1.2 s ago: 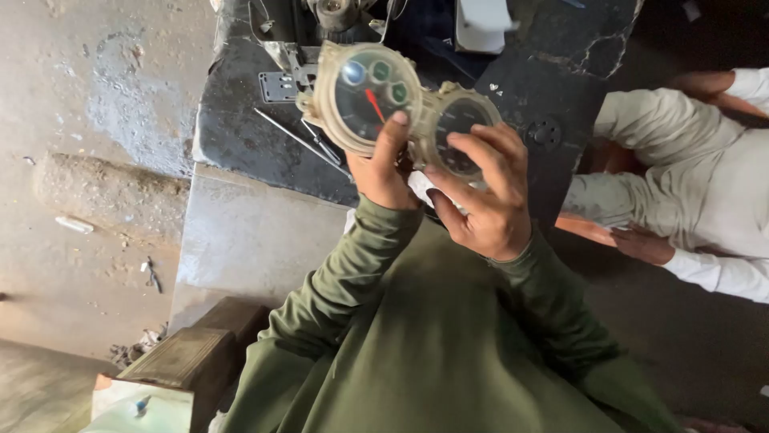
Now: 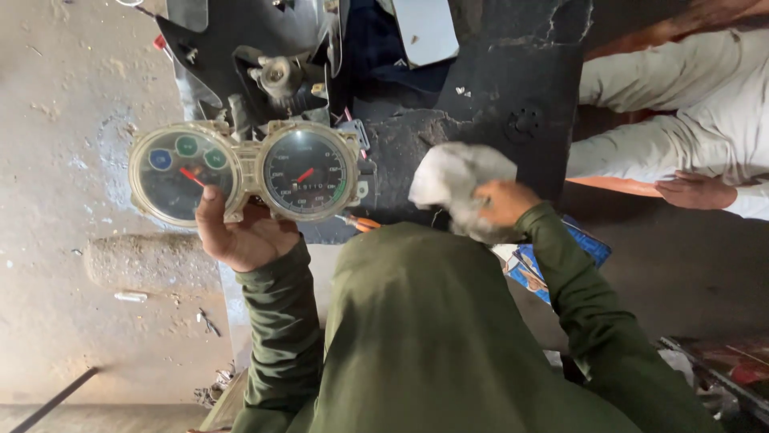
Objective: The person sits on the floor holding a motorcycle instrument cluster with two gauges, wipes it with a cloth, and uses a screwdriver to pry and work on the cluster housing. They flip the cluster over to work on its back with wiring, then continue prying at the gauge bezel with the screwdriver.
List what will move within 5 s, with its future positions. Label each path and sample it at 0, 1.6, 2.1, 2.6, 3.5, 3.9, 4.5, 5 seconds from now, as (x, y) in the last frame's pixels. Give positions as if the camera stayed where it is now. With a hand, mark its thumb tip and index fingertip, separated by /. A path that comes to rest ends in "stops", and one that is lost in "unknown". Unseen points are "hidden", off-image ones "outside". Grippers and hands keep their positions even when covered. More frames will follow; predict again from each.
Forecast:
twin-gauge motorcycle instrument cluster: (246, 172) (255, 109) (242, 127) (222, 140) (175, 264) (266, 235) (325, 262) (331, 256)
dirty white wiping cloth: (460, 185) hidden hidden hidden hidden hidden (263, 135) (263, 135)
long orange-handled screwdriver: (351, 220) (351, 220) (351, 220) (351, 220) (377, 154) (454, 162) (516, 129) (542, 279)
left hand: (208, 189)/(221, 151) (219, 118)/(234, 82) (202, 135)/(209, 102) (179, 151)/(192, 116) (139, 289)/(146, 254) (222, 257)/(233, 229) (285, 258)/(317, 224) (308, 251)/(319, 219)

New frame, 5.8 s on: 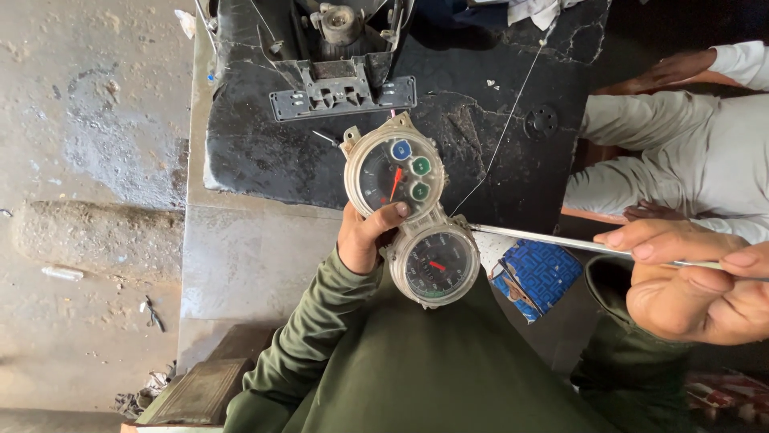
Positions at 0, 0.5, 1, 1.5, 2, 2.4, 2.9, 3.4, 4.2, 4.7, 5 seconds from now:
long orange-handled screwdriver: (637, 254) (640, 286) (623, 284) (668, 328) outside (766, 403) (742, 394) (759, 411) (717, 389) (697, 400) (700, 404)
right hand: (712, 278)/(691, 236) (650, 272)/(662, 247) (612, 271)/(647, 233) (642, 272)/(625, 234) (644, 269)/(639, 235) (640, 280)/(632, 253) (639, 278)/(666, 255) (630, 276)/(622, 256) (654, 313)/(660, 299) (658, 337)/(673, 310) (660, 334)/(678, 315)

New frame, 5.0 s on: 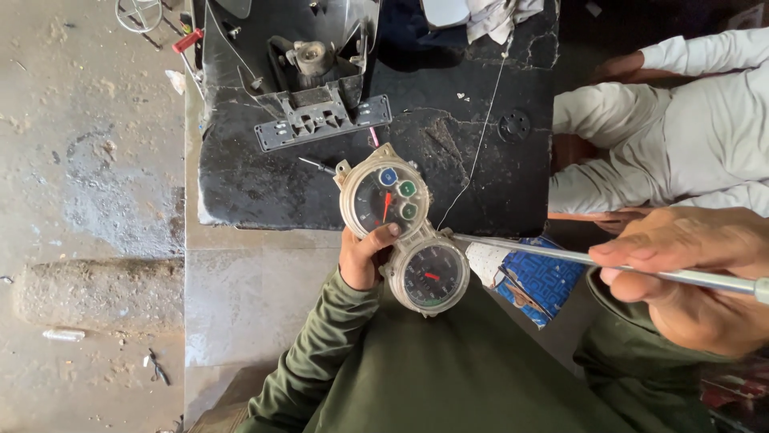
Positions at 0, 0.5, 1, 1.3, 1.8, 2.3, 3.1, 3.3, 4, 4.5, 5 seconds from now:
long orange-handled screwdriver: (637, 266) (636, 218) (625, 217) (620, 214) (612, 203) (607, 209) (605, 84) (549, 62) (652, 86) (653, 91) (659, 133)
left hand: (391, 231)/(395, 202) (386, 229)/(397, 200) (385, 231)/(393, 199) (385, 235)/(392, 201) (387, 232)/(393, 201) (387, 230)/(394, 199) (387, 223)/(398, 194) (387, 222)/(401, 194) (385, 219)/(400, 194) stops
right hand: (632, 273)/(640, 251) outside/(765, 206) (726, 221)/(727, 200) (722, 211)/(722, 190) (732, 204)/(716, 189) (722, 214)/(705, 204) (541, 150)/(528, 136) (509, 90)/(516, 77) (548, 122)/(573, 105) (555, 120)/(578, 94) (553, 170)/(567, 140)

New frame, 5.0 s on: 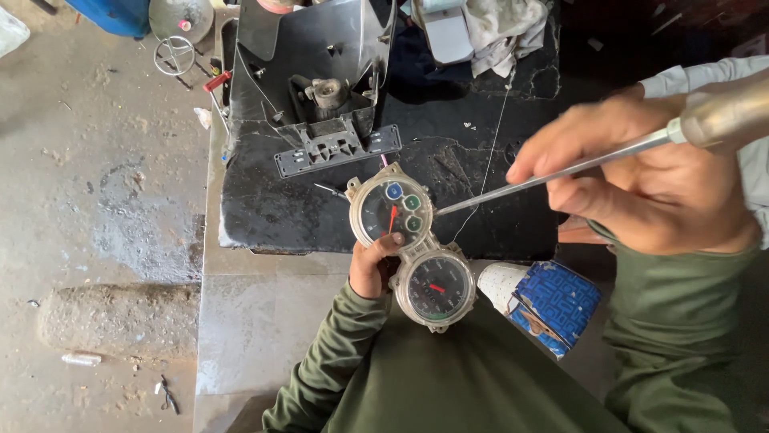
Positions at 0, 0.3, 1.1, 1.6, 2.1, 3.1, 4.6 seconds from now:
twin-gauge motorcycle instrument cluster: (415, 249) (416, 247) (461, 226) (510, 207) (515, 202) (513, 201) (530, 190)
long orange-handled screwdriver: (625, 150) (616, 128) (732, 96) outside outside (716, 106) (681, 125)
left hand: (395, 240)/(408, 216) (397, 238)/(409, 215) (442, 216)/(449, 193) (494, 198)/(495, 177) (498, 190)/(498, 167) (485, 173)/(497, 169) (503, 165)/(506, 153)
right hand: (538, 187)/(548, 160) (534, 171)/(553, 145) (643, 127)/(677, 98) (762, 60)/(743, 55) (753, 77)/(764, 66) outside (762, 86)/(747, 77)

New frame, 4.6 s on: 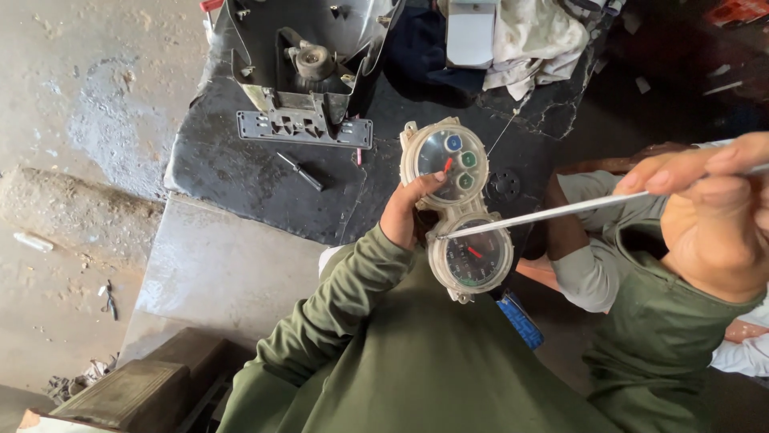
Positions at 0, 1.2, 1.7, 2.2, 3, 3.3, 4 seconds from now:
long orange-handled screwdriver: (625, 197) (617, 200) (628, 192) (626, 180) (631, 193) (633, 194) (626, 215)
right hand: (723, 184)/(711, 168) (666, 205)/(656, 172) (637, 198)/(653, 159) (606, 200)/(621, 139) (601, 199)/(615, 171) (624, 202)/(630, 170) (611, 211)/(607, 197)

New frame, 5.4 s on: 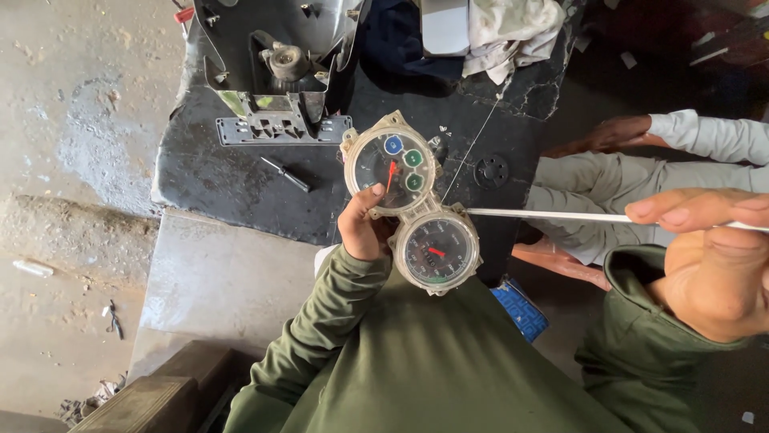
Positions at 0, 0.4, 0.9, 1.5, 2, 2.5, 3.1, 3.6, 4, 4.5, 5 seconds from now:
twin-gauge motorcycle instrument cluster: (416, 210) (419, 211) (418, 212) (417, 218) (414, 219) (419, 224) (420, 225) (425, 225) (426, 225) (416, 215) (252, 227)
long orange-handled screwdriver: (637, 219) (638, 232) (634, 268) (635, 281) (631, 260) (626, 222) (621, 217) (618, 227) (622, 227) (616, 204) (533, 155)
left hand: (376, 189)/(395, 167) (382, 191)/(402, 166) (384, 193)/(403, 170) (384, 209)/(393, 169) (378, 205)/(391, 170) (380, 207)/(402, 181) (383, 207)/(398, 177) (390, 209)/(408, 183) (395, 209)/(406, 175) (374, 198)/(386, 154) (197, 234)/(203, 199)
right hand: (739, 219)/(721, 207) (714, 237)/(698, 219) (628, 286)/(631, 252) (635, 308)/(644, 286) (693, 262)/(699, 245) (736, 239)/(733, 223) (651, 244)/(713, 216) (647, 236)/(646, 223) (634, 232)/(642, 210) (664, 186)/(657, 191) (535, 172)/(527, 179)

